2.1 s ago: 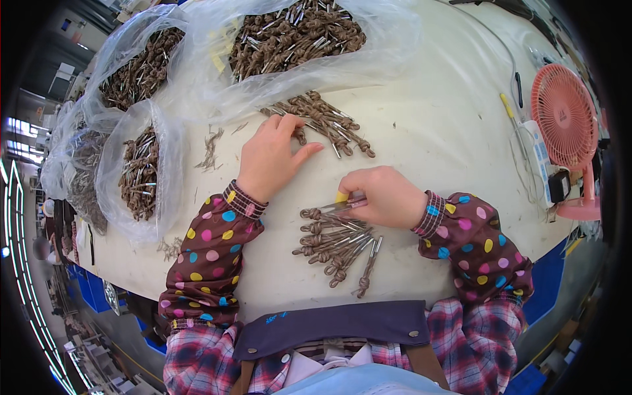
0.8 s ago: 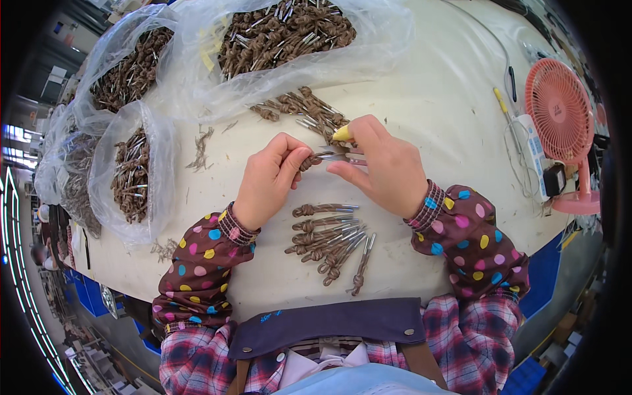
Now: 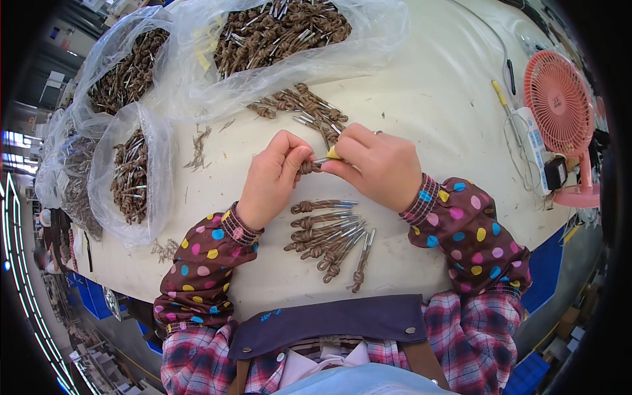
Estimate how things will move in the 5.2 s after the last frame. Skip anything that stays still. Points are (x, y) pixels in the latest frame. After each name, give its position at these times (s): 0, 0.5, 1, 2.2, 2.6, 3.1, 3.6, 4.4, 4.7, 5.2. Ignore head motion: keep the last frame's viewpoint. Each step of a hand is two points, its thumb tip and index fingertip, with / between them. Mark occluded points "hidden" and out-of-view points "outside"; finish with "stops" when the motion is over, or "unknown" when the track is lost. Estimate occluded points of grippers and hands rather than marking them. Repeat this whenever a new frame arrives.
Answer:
small metal thread snips: (329, 160) (358, 146) (347, 163) (350, 154) (351, 156) (350, 160) (354, 150) (353, 153) (352, 149) (350, 147)
knotted brown cord with metal tips: (315, 167) (322, 156) (318, 163) (321, 162) (325, 156) (319, 198) stops
knotted brown cord with metal tips: hidden hidden hidden (264, 111) (268, 111) (282, 125) (322, 147) (322, 157) stops
left hand: (306, 150)/(306, 154) (314, 163)/(313, 143) (310, 159)/(310, 153) (309, 153)/(310, 153) (266, 126)/(268, 118) (276, 136)/(277, 123) (302, 151)/(304, 122) (314, 162)/(318, 147) (313, 161)/(313, 154) (309, 154)/(305, 153)
right hand: (331, 165)/(346, 154) (337, 159)/(344, 151) (340, 164)/(344, 152) (334, 163)/(350, 146) (338, 163)/(348, 150) (331, 172)/(336, 157) (340, 153)/(344, 146) (338, 154)/(345, 153) (333, 157)/(337, 164) (335, 152)/(352, 141)

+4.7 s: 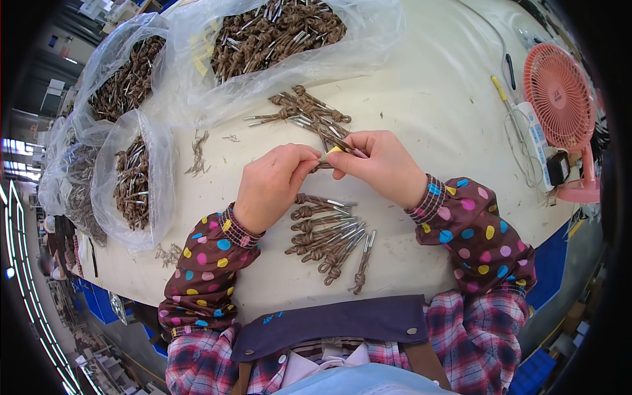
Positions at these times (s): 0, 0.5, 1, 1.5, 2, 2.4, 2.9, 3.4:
small metal thread snips: (350, 150) (347, 148) (328, 162) (328, 166) (353, 153) (352, 155) (358, 144) (354, 148)
left hand: (312, 163)/(311, 156) (307, 156)/(303, 156) (311, 157)/(305, 157) (314, 161)/(308, 159) (302, 151)/(307, 149) (308, 162)/(310, 150) (296, 150)/(303, 147) (308, 164)/(310, 145)
right hand: (330, 158)/(336, 166) (332, 153)/(349, 142) (332, 171)/(352, 161) (333, 173)/(351, 163) (335, 162)/(346, 150) (335, 162)/(345, 152) (337, 154)/(343, 151) (338, 157)/(346, 151)

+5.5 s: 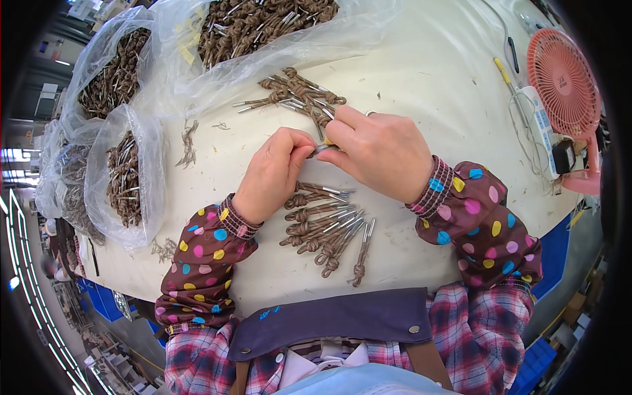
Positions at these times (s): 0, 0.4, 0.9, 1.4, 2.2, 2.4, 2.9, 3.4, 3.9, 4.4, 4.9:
small metal thread snips: (327, 147) (330, 147) (346, 139) (331, 184) (347, 137) (349, 137) (341, 132) (324, 144) (342, 123) (341, 137) (352, 131)
knotted brown cord with metal tips: (313, 153) (312, 153) (313, 140) (302, 191) hidden hidden hidden hidden hidden hidden hidden
knotted brown cord with metal tips: (261, 103) (261, 103) (272, 100) (259, 104) (302, 132) (309, 135) (307, 147) (310, 151) (321, 152) (317, 160) (315, 143)
right hand: (327, 156)/(345, 141) (330, 156)/(345, 137) (335, 149)/(344, 130) (324, 194)/(332, 172) (330, 143)/(332, 135) (333, 140)/(338, 134) (325, 142)/(342, 117) (325, 154)/(346, 142) (332, 131)/(343, 121) (327, 163)/(327, 156) (335, 142)/(340, 136)

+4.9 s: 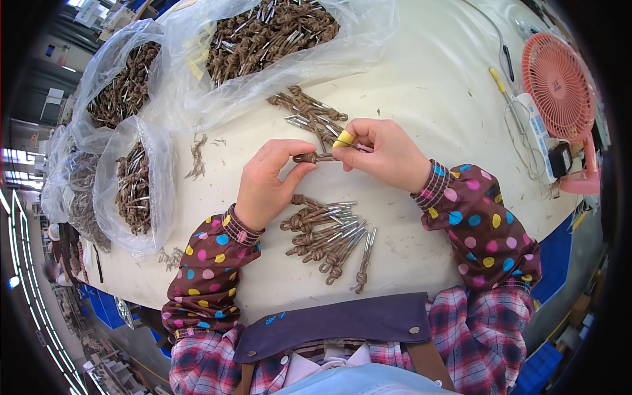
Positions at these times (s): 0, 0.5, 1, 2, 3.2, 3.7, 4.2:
small metal thread snips: (354, 145) (346, 153) (325, 160) (350, 151) (364, 125) (361, 119) (362, 124)
knotted brown cord with metal tips: (319, 157) (317, 165) (313, 168) (319, 162) (313, 203) hidden hidden
knotted brown cord with metal tips: hidden hidden hidden hidden (268, 112) (284, 120) (305, 141)
left hand: (311, 164)/(311, 146) (308, 161)/(303, 160) (309, 158)/(302, 157) (308, 160)/(302, 158) (305, 134)/(312, 121) (278, 125)/(279, 116) (307, 148)/(307, 125)
right hand: (337, 157)/(342, 151) (330, 159)/(340, 137) (329, 171)/(347, 156) (333, 161)/(345, 141) (343, 131)/(353, 135) (347, 120)/(352, 114) (340, 133)/(348, 128)

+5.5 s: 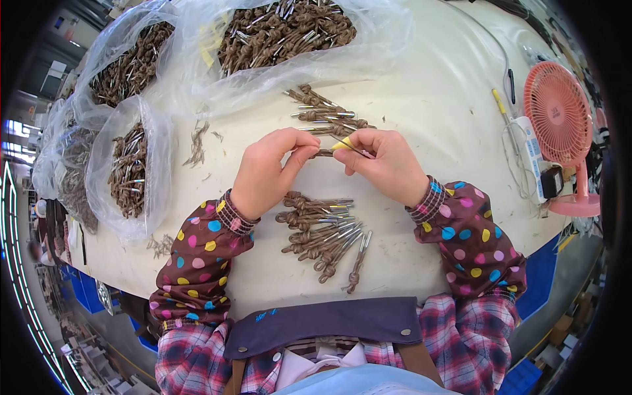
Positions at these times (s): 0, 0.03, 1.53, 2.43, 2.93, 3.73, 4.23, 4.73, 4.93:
small metal thread snips: (355, 149) (355, 149) (363, 143) (352, 159) (348, 155) (353, 149) (337, 183) (368, 136) (361, 143)
knotted brown cord with metal tips: (322, 153) (321, 153) (326, 151) (327, 160) (324, 158) (327, 166) (309, 192) hidden hidden
knotted brown cord with metal tips: hidden hidden hidden hidden hidden hidden (325, 130) (321, 130) (325, 145)
left hand: (309, 150)/(313, 139) (310, 149)/(313, 141) (311, 150)/(312, 135) (313, 161)/(315, 152) (309, 154)/(307, 147) (312, 153)/(308, 147) (289, 125)/(290, 109) (311, 137)/(311, 116) (319, 154)/(317, 131)
right hand: (337, 155)/(343, 157) (336, 157)/(343, 156) (341, 154)/(351, 154) (348, 162)/(352, 148) (338, 167)/(356, 148) (337, 162)/(355, 146) (329, 195)/(337, 182) (355, 132)/(356, 104) (348, 147)/(349, 132)

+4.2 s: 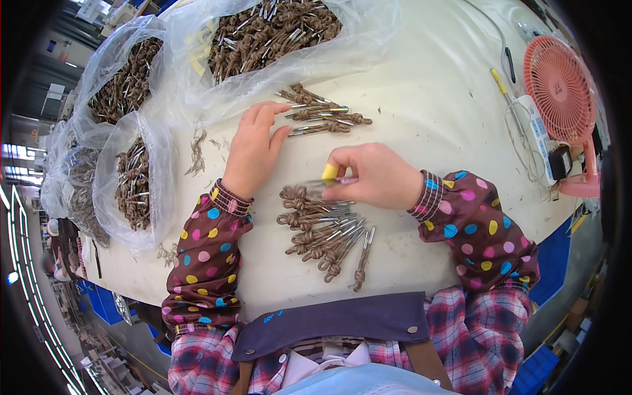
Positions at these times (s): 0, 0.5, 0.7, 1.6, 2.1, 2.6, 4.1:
small metal thread snips: (336, 181) (363, 129) (356, 138) (360, 129) (363, 124) (370, 110) (358, 136)
knotted brown cord with metal tips: (321, 127) (316, 128) (320, 143) (325, 140) (327, 141) (326, 136) (326, 152)
left hand: (284, 126)/(283, 109) (306, 136)/(304, 114) (315, 153)/(311, 130) (309, 148)/(311, 135) (312, 153)/(313, 138) (307, 153)/(308, 138) (311, 159)/(311, 144)
right hand: (329, 193)/(336, 179) (349, 127)/(347, 98) (343, 143)/(343, 127) (335, 141)/(337, 120) (340, 140)/(337, 110) (346, 127)/(343, 104) (344, 143)/(347, 113)

